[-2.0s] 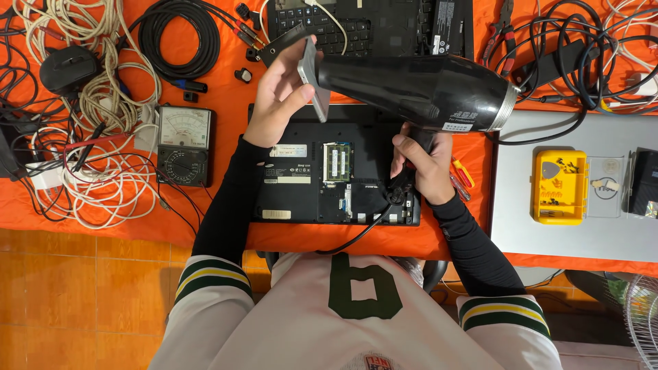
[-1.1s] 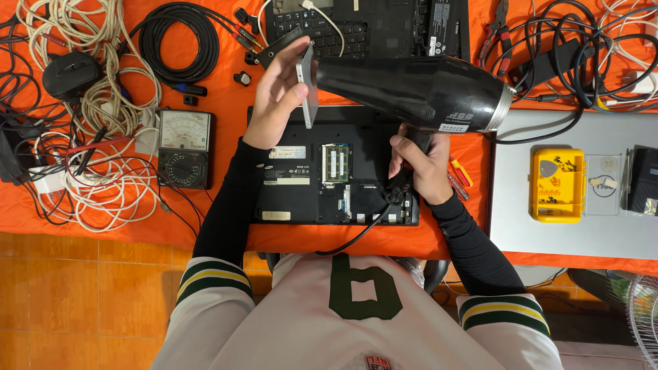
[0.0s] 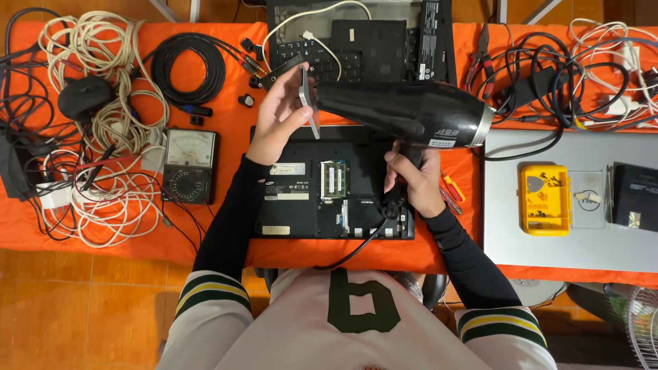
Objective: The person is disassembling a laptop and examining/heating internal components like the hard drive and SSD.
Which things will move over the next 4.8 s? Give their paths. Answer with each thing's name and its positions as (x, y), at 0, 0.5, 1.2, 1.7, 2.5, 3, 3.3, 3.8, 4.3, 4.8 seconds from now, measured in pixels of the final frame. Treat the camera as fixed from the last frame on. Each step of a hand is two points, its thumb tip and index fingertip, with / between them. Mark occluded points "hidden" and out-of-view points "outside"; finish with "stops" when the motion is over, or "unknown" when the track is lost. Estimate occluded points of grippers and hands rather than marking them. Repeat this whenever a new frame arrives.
silver SSD with white label: (309, 100) (311, 106) (296, 79) (275, 70) (283, 79) (288, 80) (291, 83) (297, 83) (293, 76) (282, 80)
left hand: (308, 111)/(305, 67) (310, 114)/(305, 70) (296, 100)/(273, 55) (258, 80)/(254, 52) (263, 81)/(275, 57) (272, 85)/(277, 55) (277, 87)/(281, 57) (288, 93)/(281, 58) (292, 96)/(274, 55) (266, 83)/(278, 58)

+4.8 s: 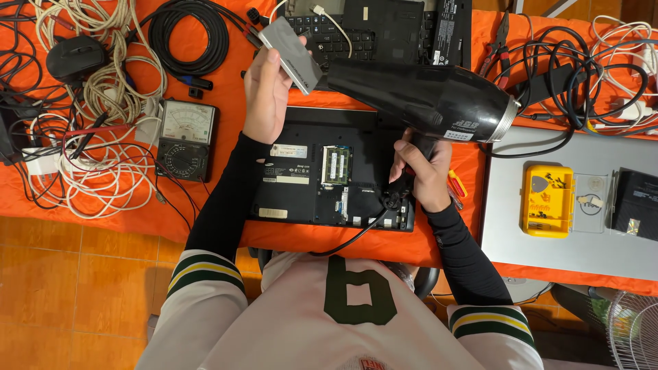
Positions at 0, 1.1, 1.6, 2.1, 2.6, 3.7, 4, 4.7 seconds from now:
silver SSD with white label: (292, 56) (306, 69) (307, 59) (310, 55) (310, 56) (308, 63) (310, 60) (302, 62)
left hand: (275, 57)/(289, 30) (297, 75)/(296, 37) (304, 76)/(288, 27) (311, 82)/(288, 28) (316, 85)/(289, 33) (305, 78)/(289, 29) (308, 83)/(287, 30) (298, 81)/(282, 28)

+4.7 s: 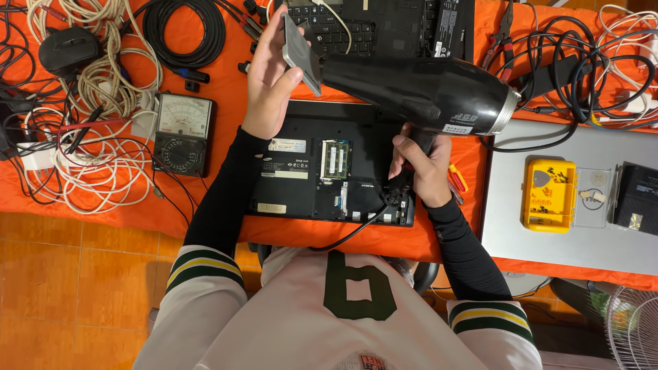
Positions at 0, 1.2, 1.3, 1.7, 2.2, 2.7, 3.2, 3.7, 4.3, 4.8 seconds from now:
silver SSD with white label: (301, 53) (304, 61) (305, 61) (307, 63) (306, 63) (304, 70) (303, 68) (305, 66) (303, 78) (300, 61)
left hand: (297, 73)/(281, 18) (300, 74)/(297, 23) (301, 76)/(298, 23) (305, 79)/(300, 25) (302, 76)/(300, 27) (297, 74)/(305, 34) (299, 75)/(303, 32) (301, 77)/(298, 28) (299, 78)/(307, 36) (294, 71)/(285, 23)

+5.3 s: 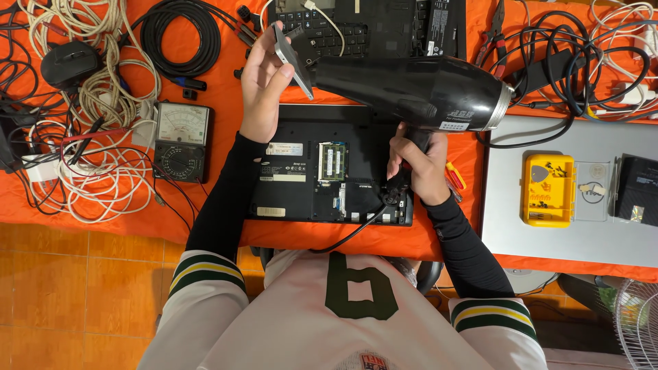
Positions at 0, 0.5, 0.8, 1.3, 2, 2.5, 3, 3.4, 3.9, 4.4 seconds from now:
black hair dryer: (422, 90) (420, 89) (418, 90) (418, 90) (415, 90) (403, 96) (420, 91) (409, 102) (413, 100) (370, 45)
silver SSD with white label: (293, 61) (297, 61) (294, 56) (291, 59) (296, 60) (263, 60) (301, 76) (276, 75) (279, 72) (233, 67)
left hand: (290, 71)/(278, 25) (294, 76)/(278, 26) (297, 77)/(276, 27) (273, 59)/(280, 26) (271, 53)/(279, 27) (258, 53)/(262, 28) (281, 63)/(304, 61) (264, 65)/(283, 49) (263, 62)/(274, 42) (202, 76)/(208, 41)
right hand: (398, 141)/(398, 134) (398, 142)/(398, 136) (397, 142)/(396, 136) (397, 141)/(395, 134) (394, 140)/(393, 132) (387, 144)/(389, 138) (397, 142)/(397, 135) (393, 151)/(391, 143) (394, 148)/(395, 144) (354, 107)/(359, 102)

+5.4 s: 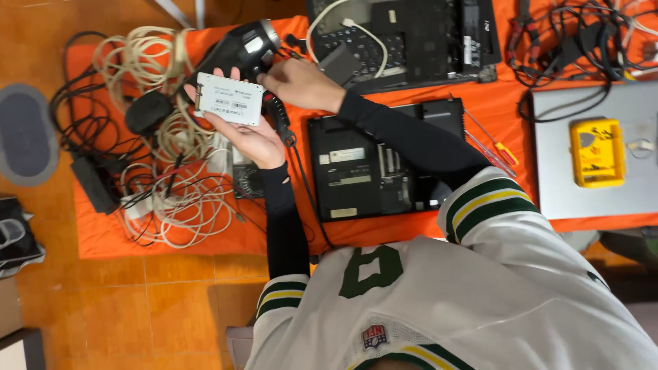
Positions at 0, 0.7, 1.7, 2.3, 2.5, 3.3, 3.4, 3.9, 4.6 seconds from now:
black hair dryer: (236, 53) (232, 76) stops
silver SSD with white label: (229, 99) (428, 51) (410, 81) (404, 88) (403, 89) (399, 96) (400, 96) (420, 63) (422, 68)
dark grey drive caddy: (340, 64) (337, 82) (376, 72) (367, 90) (368, 92) (361, 97) (361, 96) (350, 87) (368, 69)
left hand: (202, 120)/(188, 87) (339, 106)/(313, 65) (374, 93)/(365, 72) (372, 100)/(359, 76) (375, 101)/(362, 76) (384, 110)/(380, 96) (383, 110)/(380, 96) (355, 96)/(344, 77) (362, 87)/(337, 51)
right hand: (259, 78)/(277, 89) (431, 63)/(423, 63) (425, 93)/(416, 89) (419, 100)/(411, 88) (418, 101)/(411, 88) (407, 113)/(406, 95) (406, 113)/(405, 94) (423, 83)/(429, 50) (431, 70)/(428, 63)

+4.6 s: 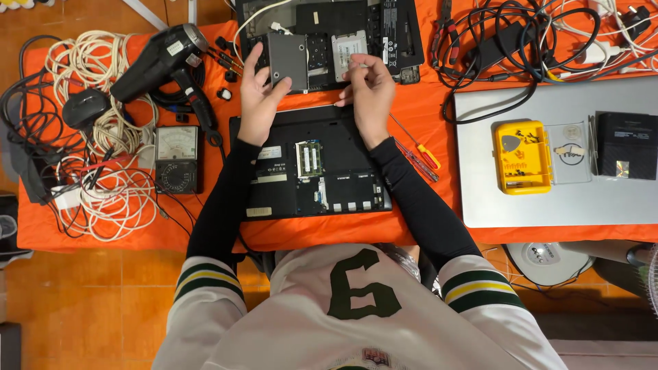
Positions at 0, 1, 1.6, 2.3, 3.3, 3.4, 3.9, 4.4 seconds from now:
left hand: (287, 80)/(263, 45) (245, 74)/(243, 67) (222, 76)/(239, 94) (219, 87)/(243, 109) (243, 102)/(259, 111) (247, 104)/(259, 111) (255, 111)/(264, 101) (252, 103)/(267, 105)
right hand: (354, 65)/(352, 58) (364, 71)/(357, 63) (355, 76)/(347, 73) (353, 82)/(344, 82) stops

